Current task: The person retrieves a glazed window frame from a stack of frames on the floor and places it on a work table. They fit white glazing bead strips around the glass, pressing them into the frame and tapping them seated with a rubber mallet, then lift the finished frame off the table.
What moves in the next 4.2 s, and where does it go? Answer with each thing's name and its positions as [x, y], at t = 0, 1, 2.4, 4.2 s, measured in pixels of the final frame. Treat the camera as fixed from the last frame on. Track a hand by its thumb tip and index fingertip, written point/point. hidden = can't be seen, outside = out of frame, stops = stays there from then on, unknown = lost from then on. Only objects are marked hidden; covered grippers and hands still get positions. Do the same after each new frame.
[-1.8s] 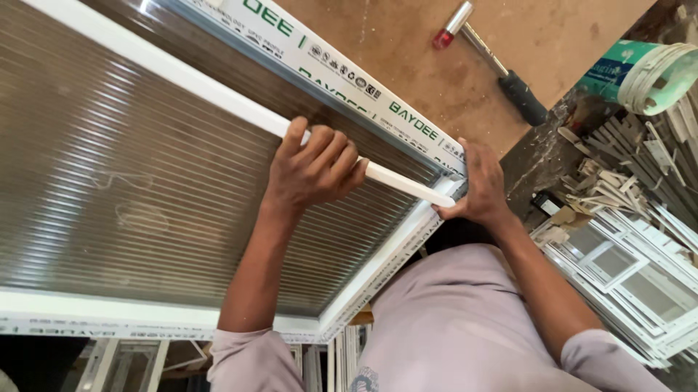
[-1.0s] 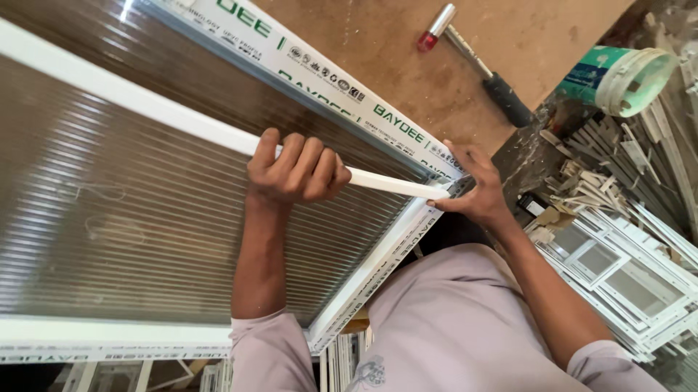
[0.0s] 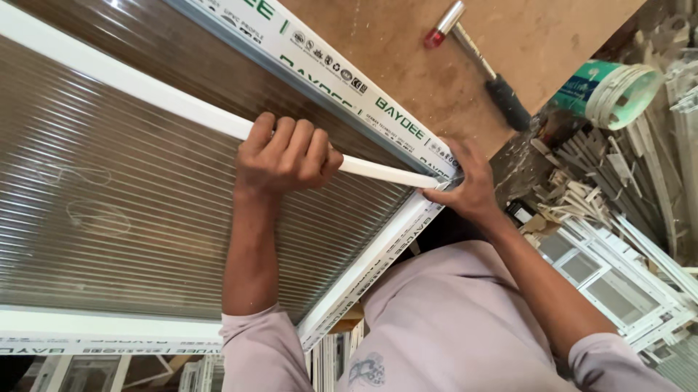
white glazing bead strip: [202, 113] [327, 124] [148, 9] outside
red-tipped mallet with black grip: [480, 63] [480, 63] outside hidden
left hand: [319, 135]/[298, 156] [320, 89]/[250, 94] [357, 50]/[264, 100] outside
right hand: [422, 191]/[440, 138] [457, 168]/[449, 130] [539, 19]/[500, 25] unknown

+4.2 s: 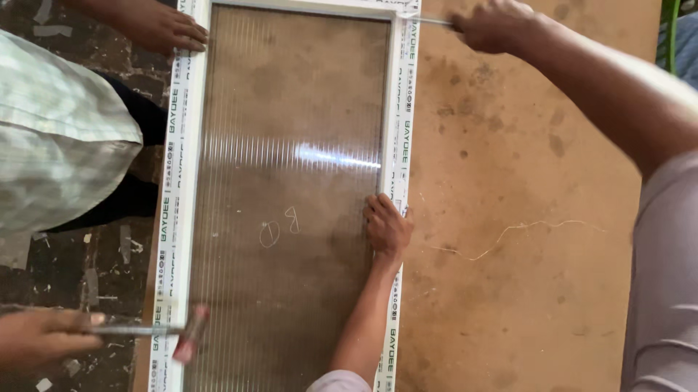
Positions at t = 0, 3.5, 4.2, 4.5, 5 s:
white glazing bead strip: [388, 185] [393, 178] [394, 131] [391, 154] [392, 200]
red-tipped mallet with black grip: [442, 22] outside [442, 64] [412, 99] [411, 106]
left hand: [406, 206]/[382, 201] [422, 118]/[393, 110] [415, 152]/[391, 148] [411, 170]/[387, 164] [356, 245]/[346, 224]
right hand: [459, 18]/[461, 11] [440, 24]/[448, 3] [447, 71]/[466, 59] [432, 112]/[443, 95] [429, 120]/[449, 107]

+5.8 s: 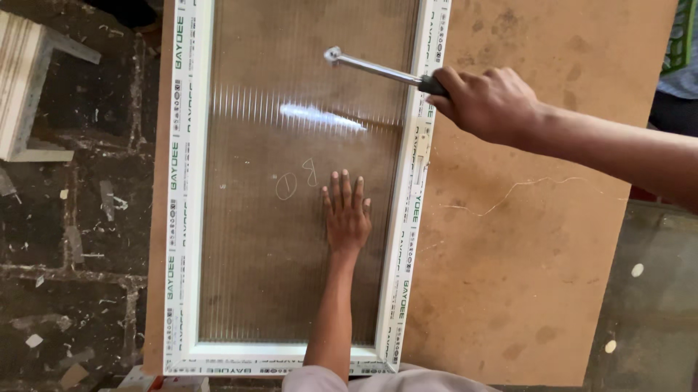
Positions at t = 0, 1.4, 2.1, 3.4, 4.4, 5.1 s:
red-tipped mallet with black grip: [406, 77] [449, 180] [426, 193] [420, 285] [429, 273] [425, 299]
left hand: [368, 199]/[358, 177] [365, 197]/[353, 174] [347, 207]/[343, 184] [285, 331]/[278, 310] stops
right hand: [446, 106]/[461, 90] [468, 189]/[483, 177] [465, 222]/[469, 203] [447, 314]/[458, 299] [461, 300]/[470, 280] [435, 312]/[446, 296]

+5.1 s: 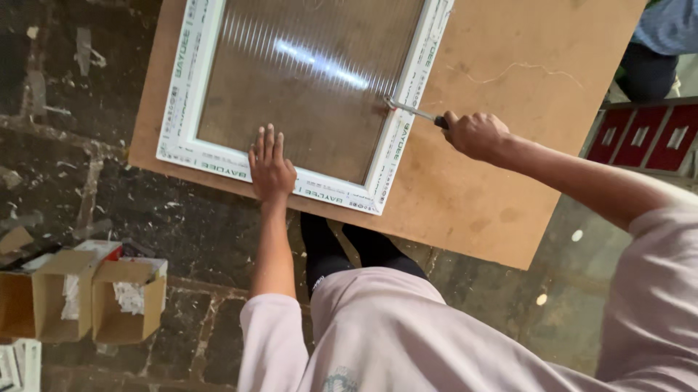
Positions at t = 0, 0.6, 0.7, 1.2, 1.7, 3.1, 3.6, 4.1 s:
red-tipped mallet with black grip: [428, 115] [431, 131] [410, 118] [406, 134] [389, 142] [394, 171] [433, 219] [394, 187]
left hand: [283, 159]/[279, 133] [282, 160]/[280, 135] [283, 160]/[279, 134] [280, 159]/[278, 133] [278, 159]/[277, 132] [280, 157]/[279, 132] [288, 150]/[279, 126] [376, 179]/[373, 160]
right hand: [436, 126]/[447, 116] [442, 142]/[457, 134] [438, 140]/[449, 131] [434, 158]/[442, 146] [421, 170]/[428, 158] [420, 197]/[424, 181] [444, 237]/[446, 245] [388, 218]/[392, 208]

